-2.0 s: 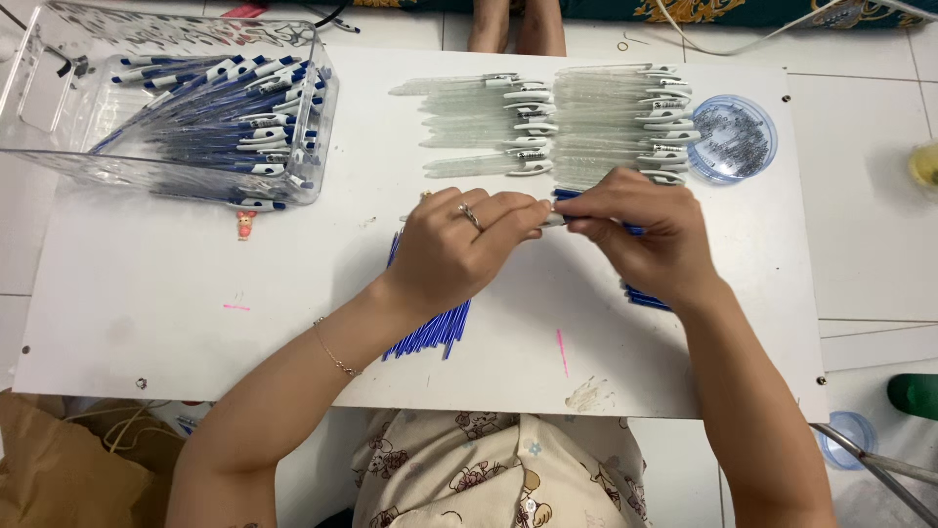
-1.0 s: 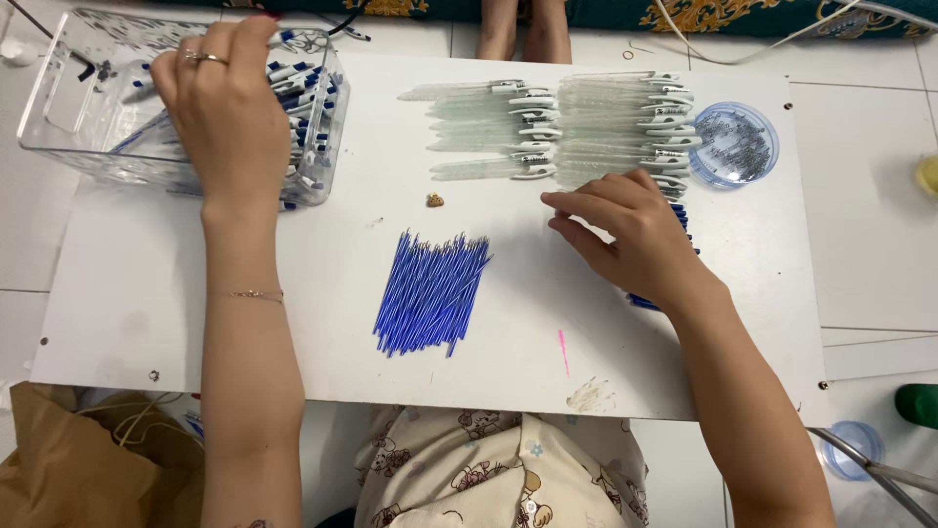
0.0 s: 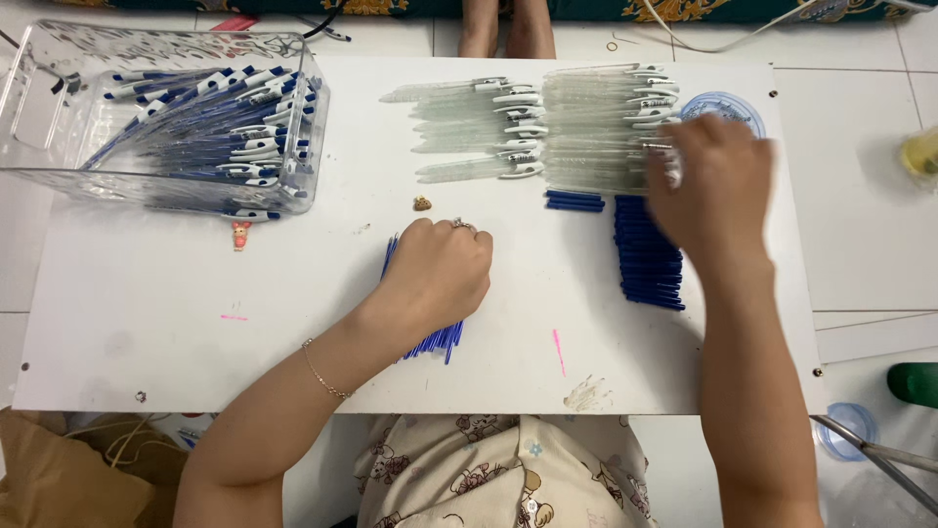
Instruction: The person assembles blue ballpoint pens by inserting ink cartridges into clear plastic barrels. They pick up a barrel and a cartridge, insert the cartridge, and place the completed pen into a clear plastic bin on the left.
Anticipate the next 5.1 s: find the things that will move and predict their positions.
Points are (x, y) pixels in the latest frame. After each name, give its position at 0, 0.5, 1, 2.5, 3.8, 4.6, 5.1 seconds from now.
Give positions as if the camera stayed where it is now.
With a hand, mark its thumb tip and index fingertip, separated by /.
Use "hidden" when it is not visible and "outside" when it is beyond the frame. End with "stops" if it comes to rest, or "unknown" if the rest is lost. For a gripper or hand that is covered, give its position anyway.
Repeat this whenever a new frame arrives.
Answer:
thin blue ink cartridge: hidden hidden hidden hidden hidden (474, 191) (482, 210)
bunch of small metal springs: hidden hidden (705, 139) (586, 155) (516, 193) stops
left hand: (465, 262)/(463, 269) (473, 266)/(463, 272) (492, 259)/(478, 262) (514, 225)/(517, 208) (496, 200)/(496, 194) (484, 185)/(510, 169) (514, 208)/(516, 206)
right hand: (656, 151)/(658, 134) (709, 144)/(712, 136) (706, 135)/(710, 126) (585, 156)/(582, 148) (583, 278)/(578, 272) (529, 240)/(524, 238) (571, 228)/(548, 220)

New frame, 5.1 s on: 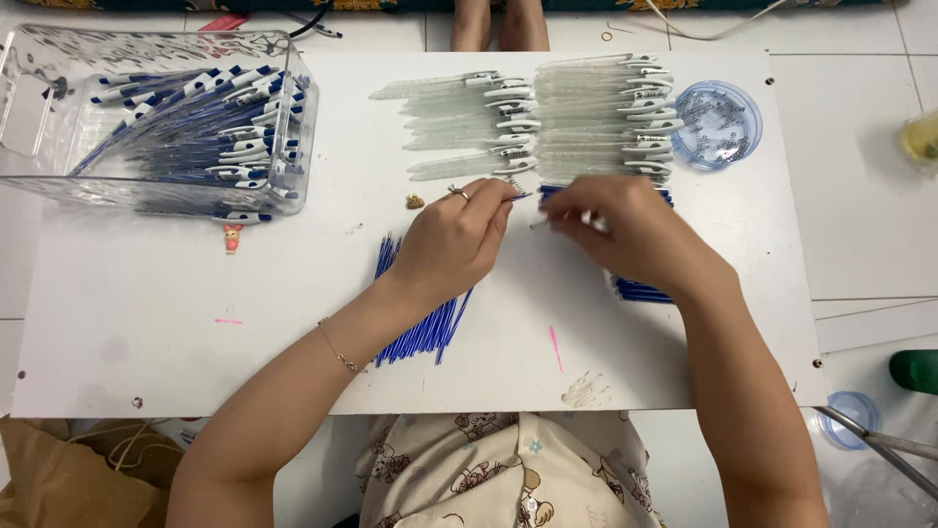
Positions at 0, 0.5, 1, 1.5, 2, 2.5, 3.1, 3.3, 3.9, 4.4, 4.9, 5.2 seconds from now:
clear pen barrel with white clip: hidden hidden hidden hidden hidden (605, 139) (611, 136) (670, 109) (605, 141) (564, 173) (487, 186) (477, 200)
thin blue ink cartridge: (476, 207) (472, 201) (471, 210) (469, 213) (444, 180) (451, 183) (454, 187) (462, 203) (471, 226) (497, 285) (459, 187) hidden
left hand: (508, 204)/(511, 202) (498, 196)/(500, 195) (505, 206)/(509, 201) (504, 210)/(512, 199) (463, 173)/(483, 155) (471, 184)/(474, 182) (469, 191)/(473, 189) (485, 202)/(487, 201) (501, 213)/(505, 215) (527, 237)/(556, 200) (469, 195)/(493, 171) (470, 197)/(492, 166)
right hand: (567, 223)/(543, 215) (523, 202)/(524, 198) (533, 187)/(524, 187) (531, 200)/(522, 202) (533, 210)/(530, 209) (619, 155)/(620, 129) (632, 136)/(627, 125) (631, 126)/(639, 122) (576, 162)/(571, 153) (561, 180)/(554, 189) (564, 220)/(563, 206) (564, 215)/(562, 198)

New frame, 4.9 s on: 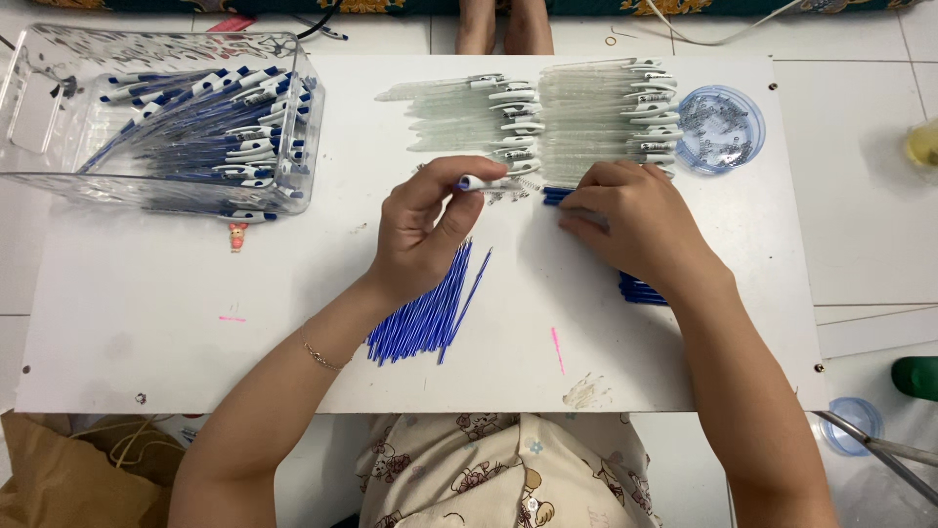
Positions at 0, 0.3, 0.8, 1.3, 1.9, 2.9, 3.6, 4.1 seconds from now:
clear pen barrel with white clip: (492, 185) (483, 198) (487, 216) (456, 211) (447, 216) (429, 204) (306, 157) (227, 128)
dark blue pen plunger: (569, 201) (572, 202) (576, 187) (564, 205) (529, 220) hidden hidden hidden
left hand: (475, 194)/(499, 170) (477, 194)/(499, 165) (517, 225)/(525, 198) (511, 204)/(509, 204) (524, 208)/(495, 232) (517, 203)/(503, 207) (306, 81)/(287, 65) (488, 274)/(475, 272)
right hand: (568, 220)/(567, 206) (568, 215)/(566, 198) (579, 189)/(574, 183) (562, 197)/(562, 196) (530, 227)/(530, 219) (538, 210)/(535, 206) (524, 193)/(528, 191) (529, 193)/(537, 191)

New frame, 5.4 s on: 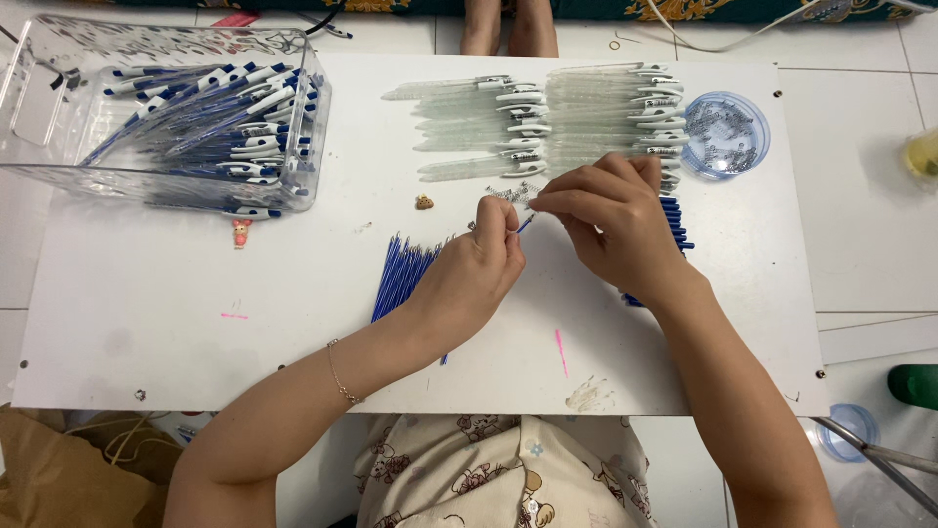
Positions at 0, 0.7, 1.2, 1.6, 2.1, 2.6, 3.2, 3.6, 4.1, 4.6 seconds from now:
left hand: (509, 239)/(511, 231) (507, 231)/(504, 218) (512, 228)/(501, 226) (504, 224)/(499, 227) (515, 237)/(506, 238) (509, 229)/(503, 234) (508, 232)/(502, 245) stops
right hand: (549, 196)/(535, 205) (646, 153)/(637, 150) (539, 202)/(541, 201) (543, 193)/(539, 199) (530, 206)/(528, 211) (572, 183)/(557, 155) (631, 165)/(634, 151) (644, 156)/(631, 137) (633, 161)/(647, 138) (633, 149)/(635, 139)

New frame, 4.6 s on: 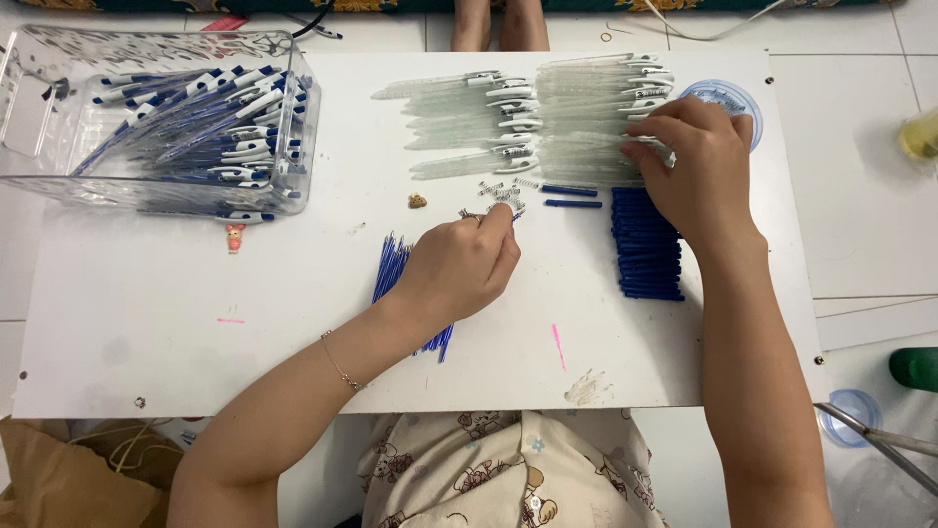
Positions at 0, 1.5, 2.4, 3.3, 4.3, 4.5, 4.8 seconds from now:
clear pen barrel with white clip: (619, 141) (493, 78) (578, 126) (501, 180) (451, 183) (451, 189) (463, 199)
thin blue ink cartridge: (475, 274) (435, 221) (470, 246) (462, 167) hidden hidden hidden
dark blue pen plunger: (573, 204) (573, 204) (573, 204) (573, 204) (568, 185) (564, 189) (541, 194)
left hand: (500, 235)/(491, 244) (460, 180)/(458, 187) (502, 212)/(501, 232) (454, 194)/(512, 163) (488, 179)/(501, 174) (490, 182)/(511, 177) (503, 195)/(524, 189)
right hand: (627, 141)/(629, 131) (499, 113)/(490, 99) (563, 149)/(549, 147) (614, 216)/(613, 197) (584, 178)/(579, 175) (576, 177)/(574, 178) (551, 201)/(545, 194)

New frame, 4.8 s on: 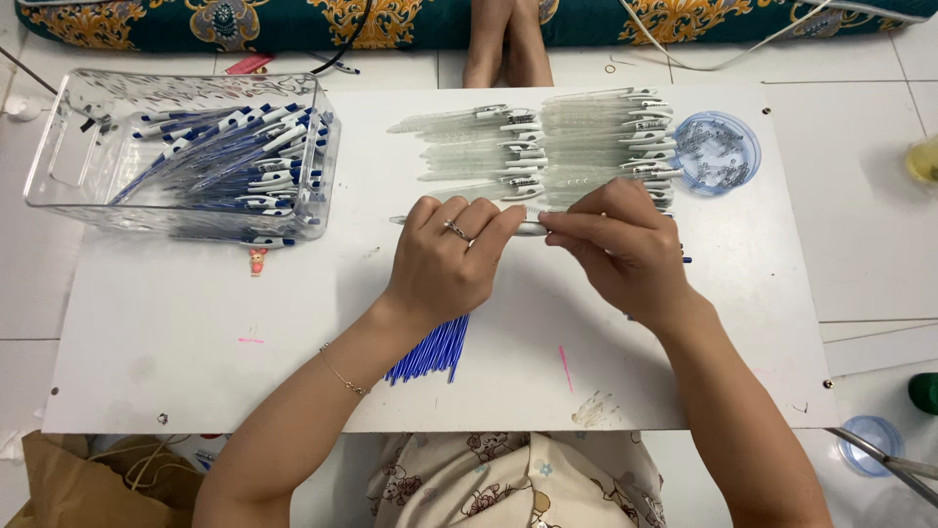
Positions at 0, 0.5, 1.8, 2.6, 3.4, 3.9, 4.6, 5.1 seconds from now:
clear pen barrel with white clip: (469, 223) (470, 220) (260, 166) stops
left hand: (507, 220)/(526, 214) (501, 213)/(514, 207) (366, 142)/(374, 122) (495, 228)/(492, 227) (500, 220)/(497, 223) (490, 220)/(486, 226) (495, 232)/(501, 231) (469, 299)/(464, 270)
right hand: (551, 225)/(546, 218) (557, 213)/(551, 207) (715, 149)/(708, 134) (528, 227)/(530, 225) (523, 219)/(522, 216) (524, 227)/(514, 220) (507, 229)/(501, 212) (508, 245)/(506, 253)

